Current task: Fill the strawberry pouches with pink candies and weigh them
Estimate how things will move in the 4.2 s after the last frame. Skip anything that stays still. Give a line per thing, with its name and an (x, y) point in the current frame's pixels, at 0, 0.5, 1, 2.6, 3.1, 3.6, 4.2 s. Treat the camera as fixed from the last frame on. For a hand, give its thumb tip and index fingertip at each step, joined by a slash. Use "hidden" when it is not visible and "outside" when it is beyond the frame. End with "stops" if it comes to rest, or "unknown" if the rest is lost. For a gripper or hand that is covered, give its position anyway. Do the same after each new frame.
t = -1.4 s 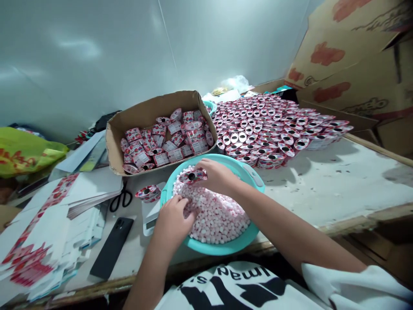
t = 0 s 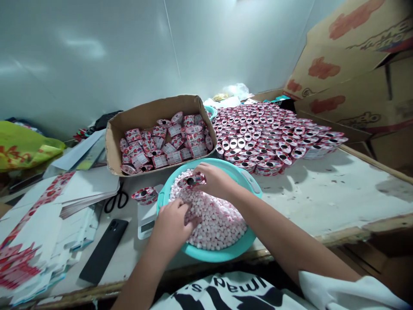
red and pink strawberry pouch: (193, 181) (193, 181) (193, 180) (181, 190) stops
left hand: (193, 216)/(190, 214) (186, 188)/(189, 183) (188, 187)/(188, 177) (183, 196)/(181, 185) stops
right hand: (195, 187)/(193, 177) (194, 188)/(193, 179) (194, 187)/(193, 178) (207, 213)/(201, 203) (201, 206)/(193, 181) (188, 189)/(188, 184) (189, 186)/(190, 184)

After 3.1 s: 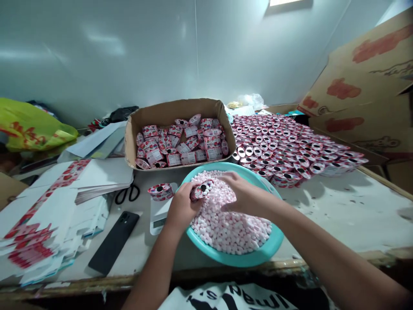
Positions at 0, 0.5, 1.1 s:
right hand: (219, 207)/(212, 181) (210, 188)/(210, 184) (212, 186)/(212, 184)

